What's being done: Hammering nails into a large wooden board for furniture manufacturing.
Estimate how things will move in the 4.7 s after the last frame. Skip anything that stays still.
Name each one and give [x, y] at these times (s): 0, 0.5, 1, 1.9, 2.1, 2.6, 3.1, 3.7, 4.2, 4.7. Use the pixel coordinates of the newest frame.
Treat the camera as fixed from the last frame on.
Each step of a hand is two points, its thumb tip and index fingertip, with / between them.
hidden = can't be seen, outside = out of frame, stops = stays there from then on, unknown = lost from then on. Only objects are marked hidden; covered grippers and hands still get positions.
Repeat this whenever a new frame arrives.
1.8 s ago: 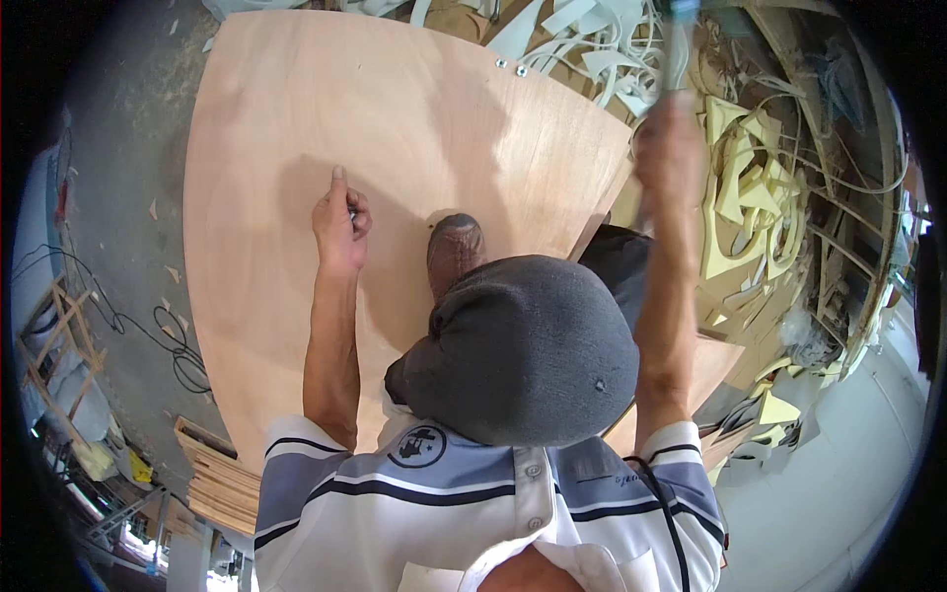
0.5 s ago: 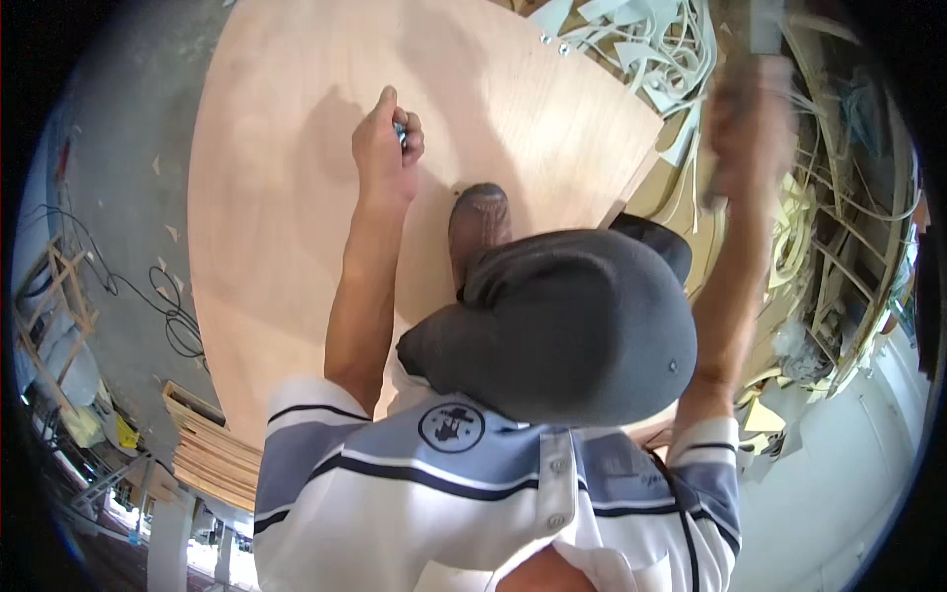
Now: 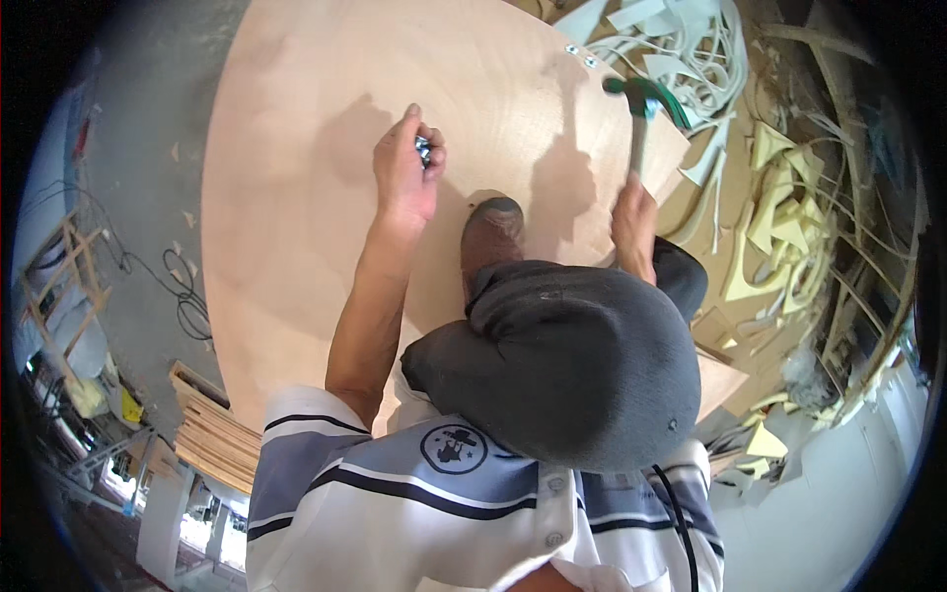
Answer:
green claw hammer: [639, 133] [620, 166] [593, 244] [537, 287] [547, 295] [548, 292] [548, 294] [547, 291] stops
handful of metal T-nuts: [423, 149] [429, 179] [400, 323] [421, 223] [433, 221] [447, 185] [445, 180] stops
silver T-nut: hidden hidden hidden hidden [449, 209] [473, 195] stops
left hand: [412, 107]/[421, 129] [434, 143]/[456, 143] [386, 296]/[405, 280] [452, 220]/[449, 215] [447, 203]/[446, 204] [476, 192]/[473, 189] [474, 190]/[469, 183] [470, 191]/[463, 184] [474, 189]/[468, 183] [471, 188]/[461, 181]
right hand: [631, 174]/[617, 201] [633, 209]/[635, 228] [600, 284]/[597, 297] [530, 321]/[526, 340] [544, 322]/[536, 348] [545, 321]/[535, 346] [544, 322]/[534, 346] [541, 320]/[531, 345] [545, 320]/[535, 344] [541, 320]/[534, 335]

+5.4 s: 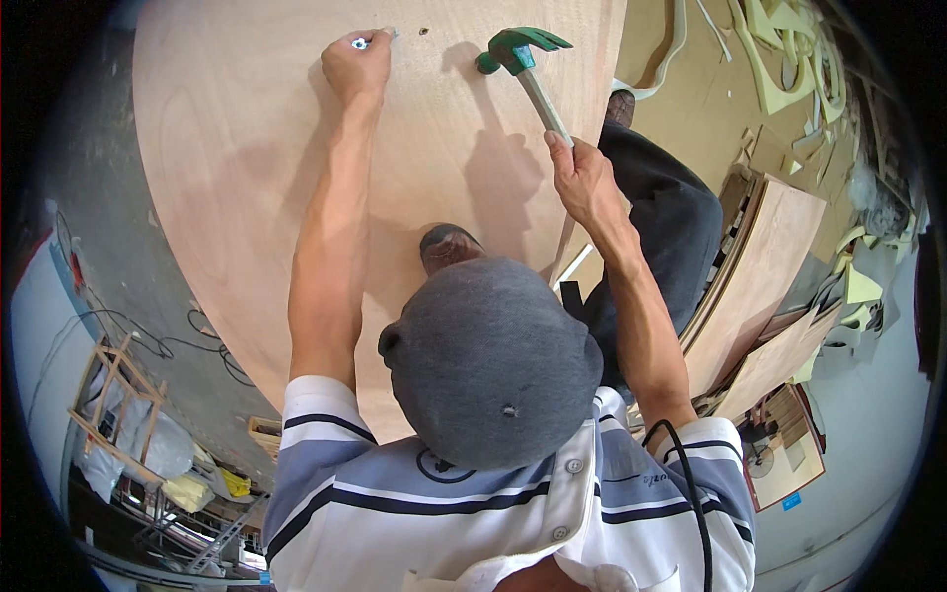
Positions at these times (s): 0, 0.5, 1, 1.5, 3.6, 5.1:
green claw hammer: [534, 92] [537, 91] [533, 88] [495, 39] outside [561, 138]
handful of metal T-nuts: [360, 43] [362, 47] [363, 49] hidden [315, 232] [400, 34]
silver T-nut: hidden hidden hidden hidden [275, 239] [421, 33]
left hand: [388, 31]/[378, 38] [391, 31]/[381, 38] [395, 29]/[383, 34] [322, 67]/[353, 74] [282, 211]/[299, 198] [424, 25]/[420, 25]
right hand: [551, 134]/[564, 169] [554, 132]/[565, 167] [554, 133]/[570, 166] [513, 98]/[533, 128] [502, 55]/[509, 49] [574, 178]/[572, 215]

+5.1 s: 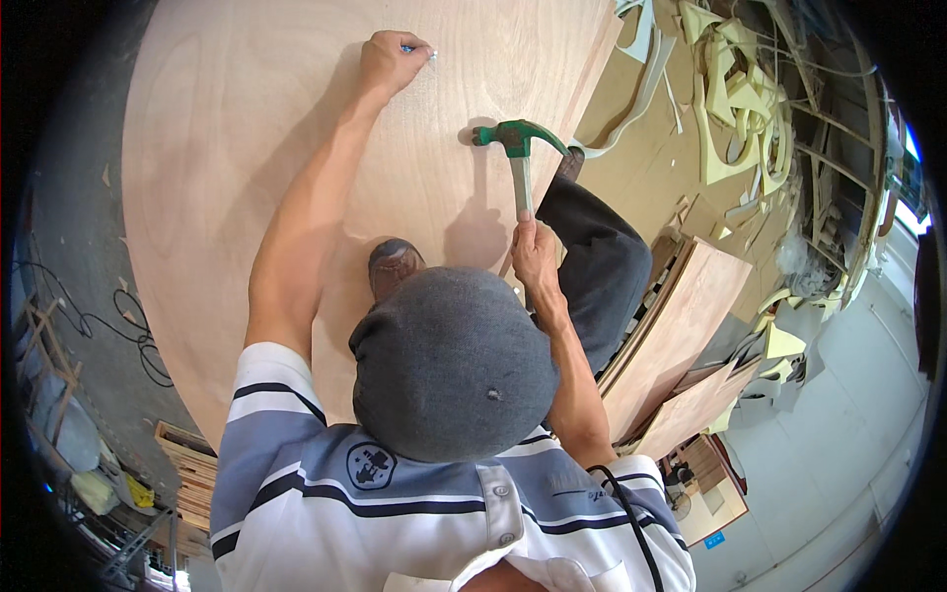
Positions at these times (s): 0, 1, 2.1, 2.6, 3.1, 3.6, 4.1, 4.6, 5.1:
green claw hammer: [521, 175] [567, 55] outside [510, 39] [502, 70] [528, 146] [533, 114] [523, 98] [573, 139]
handful of metal T-nuts: [405, 50] hidden [258, 187] [283, 207] [299, 197] [320, 176] [175, 197] [733, 572] [682, 561]
left hand: [430, 48]/[424, 47] [361, 50]/[372, 68] [244, 152]/[268, 139] [262, 180]/[281, 166] [274, 159]/[298, 153] [311, 143]/[336, 133] [151, 153]/[204, 126] [747, 577]/[763, 548] [656, 579]/[653, 574]
right hand: [526, 212]/[518, 246] [551, 125]/[546, 149] [608, 31]/[617, 37] [516, 91]/[521, 109] [534, 100]/[543, 112] [539, 189]/[550, 214] [568, 139]/[588, 156] [540, 113]/[569, 127] [592, 137]/[615, 129]

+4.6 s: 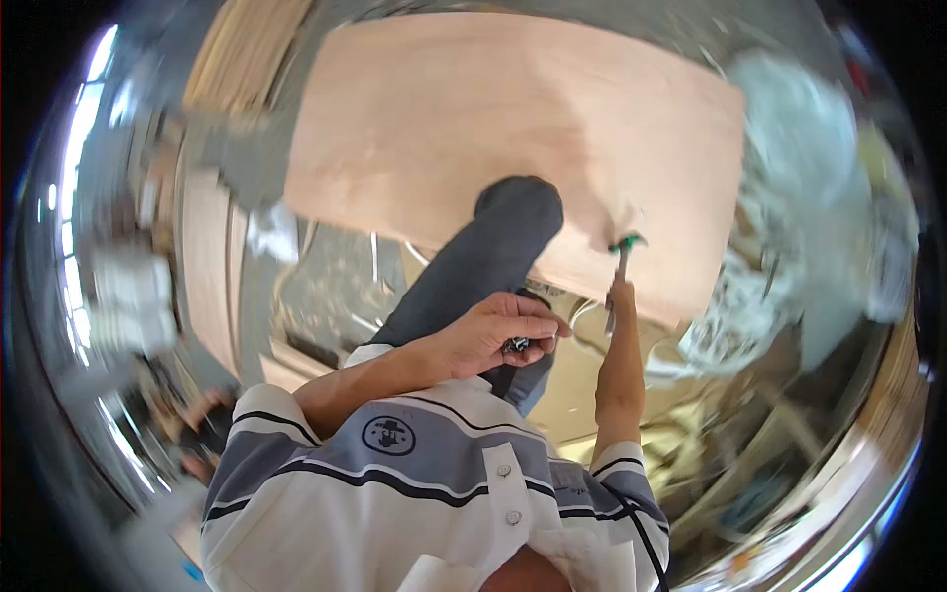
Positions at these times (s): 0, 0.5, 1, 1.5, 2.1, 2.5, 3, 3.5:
green claw hammer: [624, 259] [608, 287] [627, 295] [606, 269] [402, 103] stops
handful of metal T-nuts: [516, 345] [364, 410] [338, 364] [268, 302] [325, 200] [355, 164] stops
silver T-nut: hidden hidden hidden [229, 295] [305, 187] [342, 147] stops
left hand: [551, 325]/[562, 332] [354, 380]/[363, 373] [326, 341]/[332, 341] [259, 286]/[262, 285] [325, 190]/[329, 189] [358, 154]/[360, 154] stops
right hand: [618, 269]/[612, 288] [611, 298]/[619, 311] [631, 299]/[642, 313] [621, 273]/[634, 301] [414, 111]/[436, 114] [409, 102]/[421, 100] [413, 112]/[423, 109] [411, 110]/[422, 108]

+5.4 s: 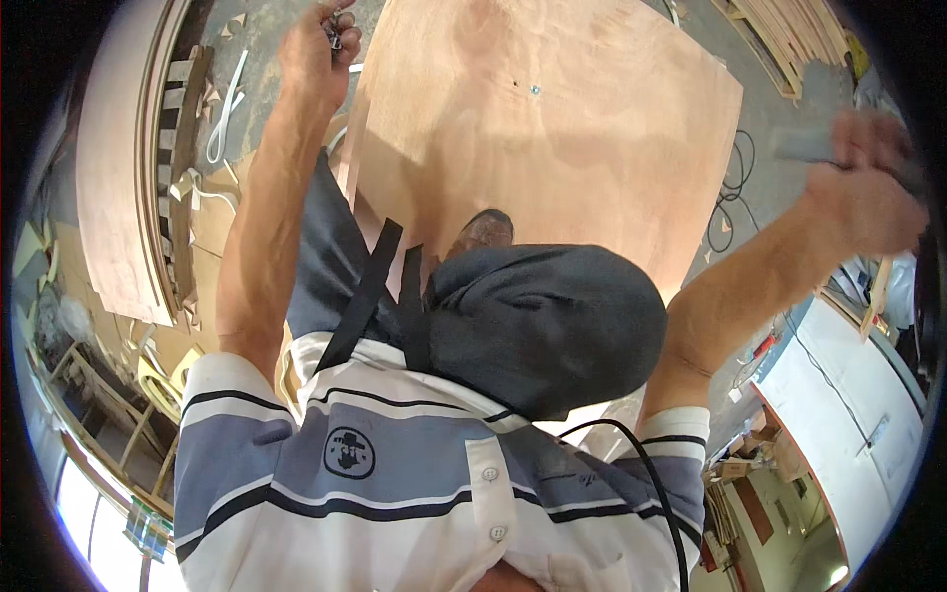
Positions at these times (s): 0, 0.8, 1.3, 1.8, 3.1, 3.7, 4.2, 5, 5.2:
green claw hammer: [858, 148] [638, 111] [600, 189] [592, 192] [573, 89] [592, 78] [543, 129] [566, 155] [604, 179]
handful of metal T-nuts: [333, 33] [396, 84] [461, 82] [493, 79] [350, 93] [314, 106] [346, 95] [352, 97] [402, 121]
silver T-nut: hidden hidden [499, 82] [526, 82] stops
left hand: [328, 12]/[351, 4] [395, 58]/[402, 62] [490, 84]/[490, 82] [511, 83]/[508, 79] [352, 70]/[368, 65] [303, 70]/[319, 81] [337, 64]/[357, 72] [334, 67]/[347, 73] [388, 92]/[398, 89]
right hand: [856, 146]/[844, 118] [610, 152]/[603, 153] [592, 225]/[577, 242] [576, 225]/[564, 239] [581, 136]/[575, 154] [599, 126]/[586, 144] [551, 160]/[557, 158] [551, 196]/[551, 200] [595, 212]/[588, 217]

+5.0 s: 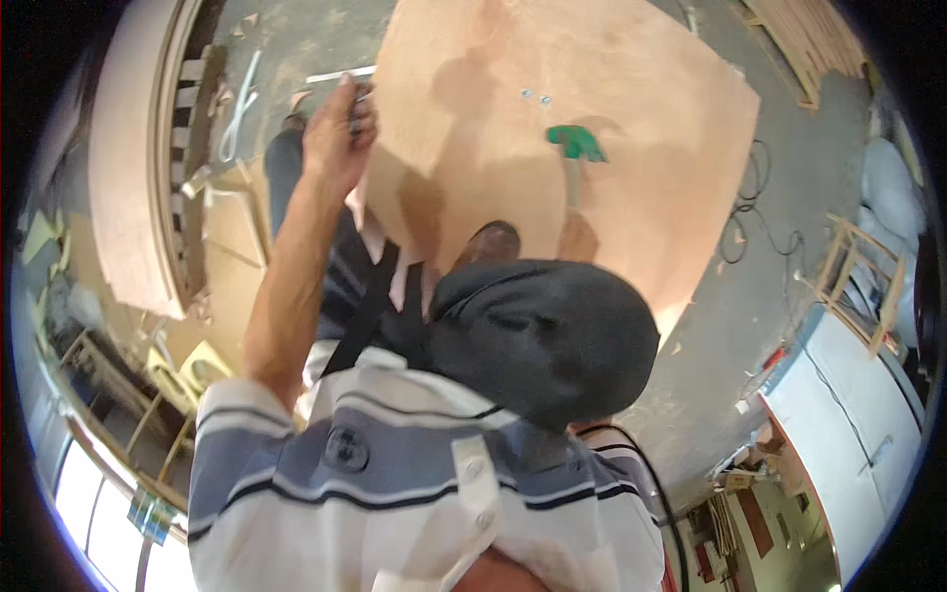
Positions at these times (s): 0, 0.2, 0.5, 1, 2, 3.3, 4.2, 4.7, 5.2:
green claw hammer: [573, 169] [610, 194] [637, 121] [635, 127] [626, 150] [633, 7] outside [588, 10] hidden
handful of metal T-nuts: [355, 115] [405, 140] [403, 95] [340, 22] outside hidden outside outside outside
left hand: [337, 86]/[350, 92] [390, 111]/[401, 108] [404, 64]/[412, 69] outside outside outside outside outside outside
right hand: [557, 211]/[557, 214] [600, 227]/[594, 231] [656, 152]/[655, 171] [654, 157]/[664, 164] [635, 181]/[629, 204] [620, 38]/[618, 49] [609, 21]/[609, 31] [601, 29]/[603, 36] [711, 14]/[708, 19]

